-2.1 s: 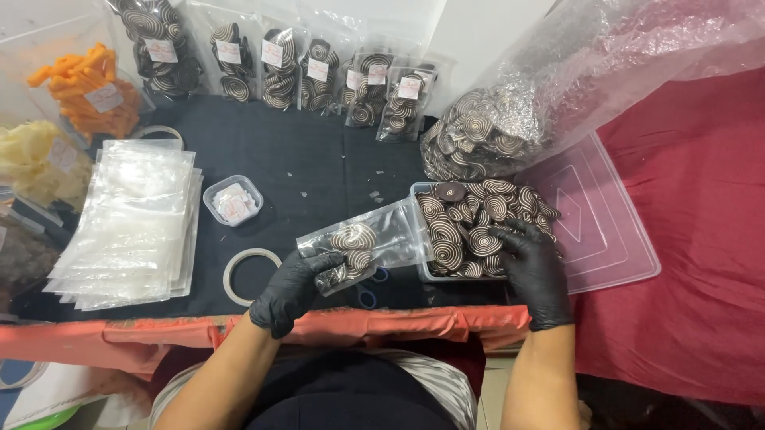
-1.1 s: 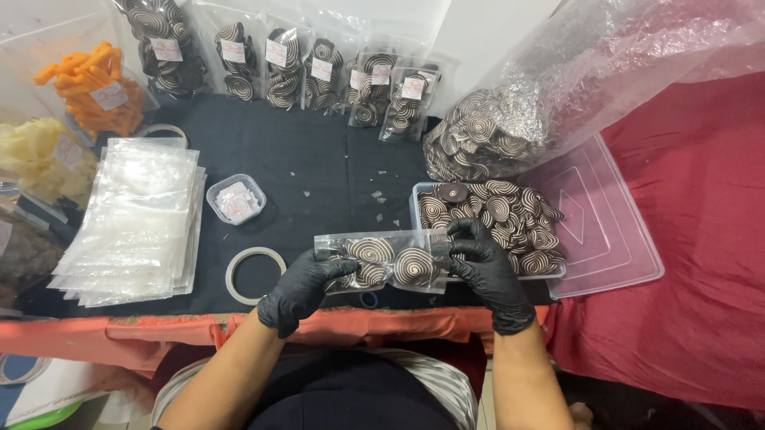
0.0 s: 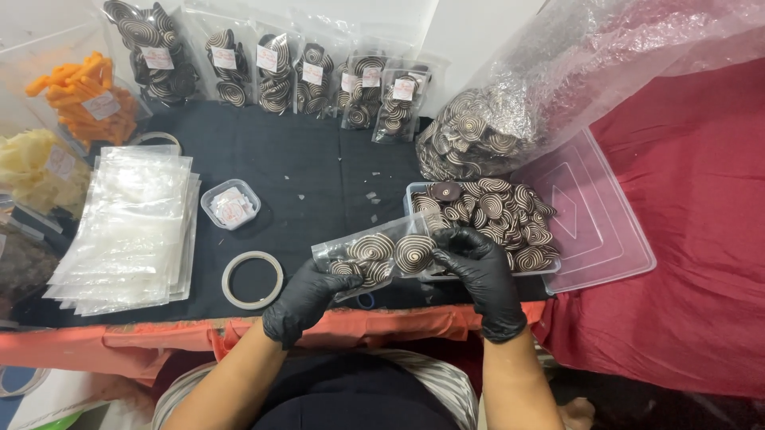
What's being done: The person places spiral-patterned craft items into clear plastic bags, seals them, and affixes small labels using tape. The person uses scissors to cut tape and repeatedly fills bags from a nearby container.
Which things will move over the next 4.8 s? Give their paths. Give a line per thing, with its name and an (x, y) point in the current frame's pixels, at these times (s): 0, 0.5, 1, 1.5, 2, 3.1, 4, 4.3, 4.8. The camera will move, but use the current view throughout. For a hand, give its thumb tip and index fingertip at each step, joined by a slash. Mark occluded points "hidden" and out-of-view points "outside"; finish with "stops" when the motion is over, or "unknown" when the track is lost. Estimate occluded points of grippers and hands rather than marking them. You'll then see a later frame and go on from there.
clear zip bag being filled with spiral pieces: (375, 254) (380, 283) (371, 301) (368, 276) (362, 270) (367, 272) stops
round brown spiral piece: (414, 253) (411, 273) (391, 298) (383, 271) (377, 266) (382, 268) (391, 272) stops
left hand: (373, 279)/(370, 258) (341, 279)/(354, 265) (364, 297)/(372, 285) (366, 279)/(370, 263) (363, 272)/(364, 256) (366, 273)/(367, 260) (376, 279)/(377, 262) (369, 280)/(372, 261) (375, 278)/(378, 259)
right hand: (432, 254)/(438, 236) (427, 258)/(428, 250) (412, 284)/(409, 273) (491, 235)/(500, 221) (465, 225)/(455, 207) (508, 216)/(508, 206) (476, 215)/(483, 195) (496, 216)/(496, 196) (518, 214)/(526, 192)

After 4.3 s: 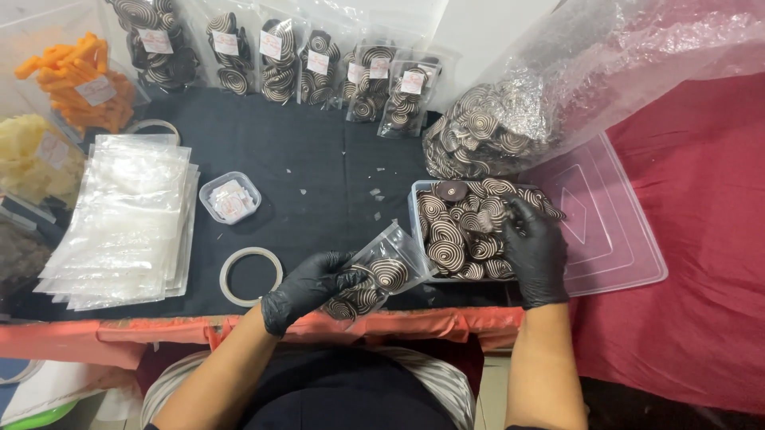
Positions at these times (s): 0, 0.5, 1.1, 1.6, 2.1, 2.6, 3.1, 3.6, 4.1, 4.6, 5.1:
clear zip bag being filled with spiral pieces: (373, 276) (376, 276) (381, 290) (365, 317) (355, 330) (356, 337) (356, 342) (364, 338) (364, 337) (360, 340) (358, 343)
round brown spiral piece: (388, 274) (392, 275) (397, 284) (380, 308) hidden hidden hidden hidden hidden hidden hidden
curved brown spiral piece: (516, 219) (521, 211) (406, 252) (388, 283) (367, 294) (366, 306) (372, 334) (387, 328) (384, 326) (374, 329) (371, 328)
left hand: (372, 282)/(374, 262) (378, 281)/(381, 261) (367, 277)/(372, 272) (376, 295)/(381, 289) (384, 322)/(382, 313) (386, 331)/(384, 326) (378, 309)/(378, 317) (377, 303)/(391, 313) (375, 301)/(388, 298) (382, 355)/(387, 326) (382, 352)/(380, 331)
right hand: (505, 221)/(506, 200) (528, 219)/(538, 198) (425, 250)/(430, 230) (392, 280)/(398, 270) (382, 293)/(383, 286) (391, 305)/(389, 294) (380, 326)/(379, 310) (410, 311)/(391, 267) (393, 320)/(390, 306) (380, 319)/(376, 308) (369, 324)/(363, 312)

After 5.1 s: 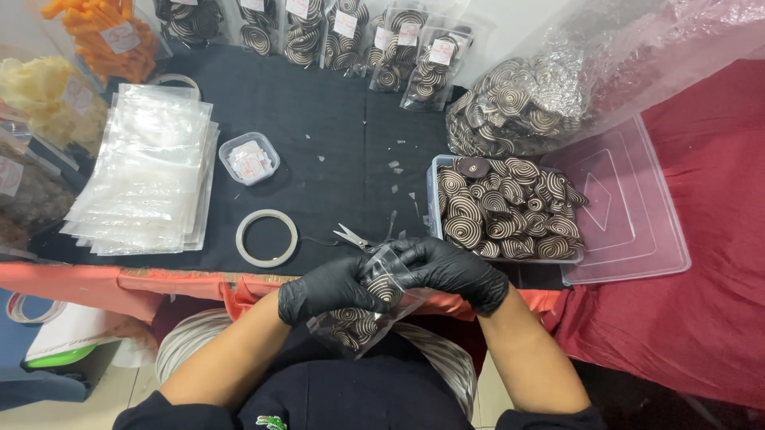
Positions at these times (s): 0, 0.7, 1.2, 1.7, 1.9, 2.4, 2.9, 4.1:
curved brown spiral piece: (382, 290) (392, 291) (389, 279) (400, 299) (401, 301) (396, 300) (402, 301) (390, 282)
left hand: (391, 315)/(390, 295) (391, 304)/(391, 295) (383, 296)/(387, 279) (396, 312)/(405, 255) (400, 312)/(400, 249) (396, 313)/(401, 288) (397, 316)/(393, 300) (399, 302)/(396, 286)
right hand: (382, 284)/(376, 273) (401, 285)/(402, 272) (407, 246)/(401, 258) (395, 284)/(387, 273) (389, 290)/(380, 275) (403, 293)/(387, 269) (408, 282)/(423, 276) (402, 275)/(399, 260)

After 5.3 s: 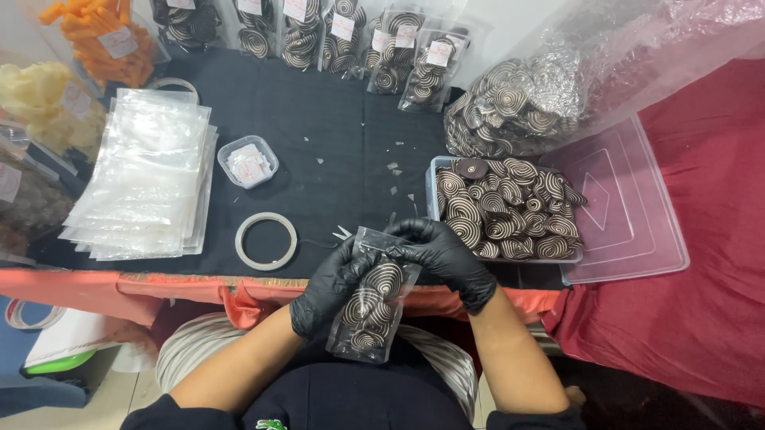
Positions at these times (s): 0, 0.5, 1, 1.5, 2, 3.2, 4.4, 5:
clear zip bag being filled with spiral pieces: (374, 295) (369, 274) (367, 258) (366, 194) (356, 189) (357, 153) stops
curved brown spiral piece: (382, 279) (378, 256) (374, 241) (371, 176) (358, 171) (360, 143) stops
left hand: (382, 258)/(380, 231) (379, 227)/(378, 220) (374, 205)/(375, 209) (364, 142)/(359, 148) (349, 137)/(346, 146) (277, 239)/(255, 213) (267, 243)/(249, 219) (266, 272)/(267, 252)
right hand: (386, 249)/(386, 231) (380, 234)/(381, 222) (376, 215)/(377, 206) (364, 147)/(360, 140) (359, 146)/(361, 142) (278, 153)/(271, 145) (326, 234)/(323, 226) (323, 244)/(322, 235)

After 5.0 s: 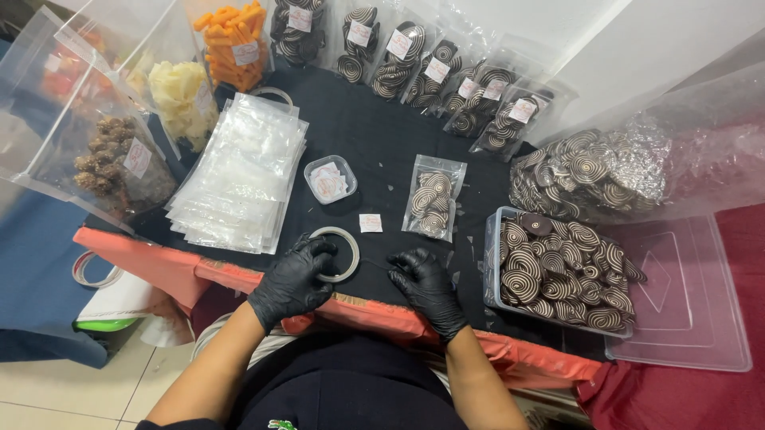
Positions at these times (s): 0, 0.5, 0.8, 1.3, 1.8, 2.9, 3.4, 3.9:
roll of clear tape: (332, 254) (335, 251) (320, 240) (327, 251) (353, 235) (359, 243) (366, 233) (364, 233)
small white paper label: (371, 222) (371, 222) (371, 224) (379, 229) (384, 232) (382, 231) (385, 231) (392, 237)
left hand: (329, 285)/(334, 267) (331, 278)/(333, 266) (325, 265)/(325, 251) (336, 268)/(334, 251) (376, 231)/(376, 218) (375, 237)/(376, 228) (391, 229)/(386, 224) (380, 229)/(379, 221)
right hand: (389, 270)/(389, 261) (397, 255)/(396, 255) (379, 217)/(379, 212) (385, 233)/(386, 235) (378, 231)/(367, 210) (388, 225)/(388, 223) (393, 220)/(392, 217) (404, 238)/(404, 235)

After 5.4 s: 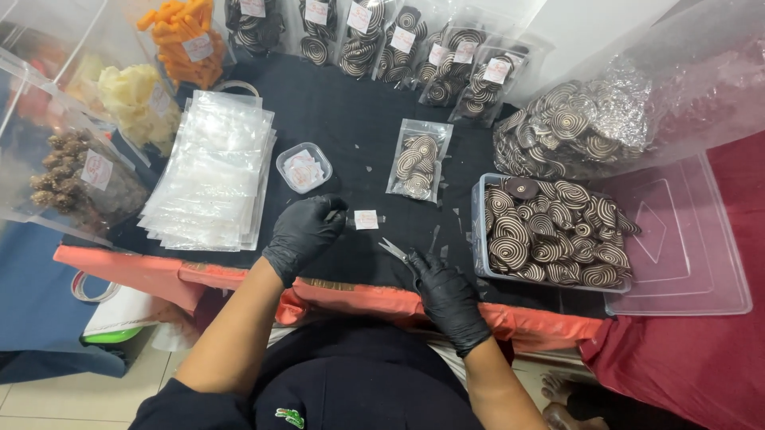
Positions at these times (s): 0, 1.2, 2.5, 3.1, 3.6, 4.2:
roll of clear tape: (329, 217) (322, 223) (303, 232) stops
small white paper label: (366, 220) (363, 219) (369, 225) (374, 262) (375, 220) (404, 223)
small blue-handled scissors: (408, 259) (366, 226) (372, 252) (380, 292) (405, 248) (409, 256)
left hand: (345, 213)/(346, 206) (341, 222)/(336, 213) (323, 258)/(325, 244) (365, 249)/(371, 257) (364, 217)/(363, 217) (398, 218)/(393, 214)
right hand: (420, 278)/(409, 248) (358, 250)/(369, 220) (363, 262)/(364, 266) (372, 320)/(366, 298) (409, 271)/(410, 252) (409, 226)/(411, 223)

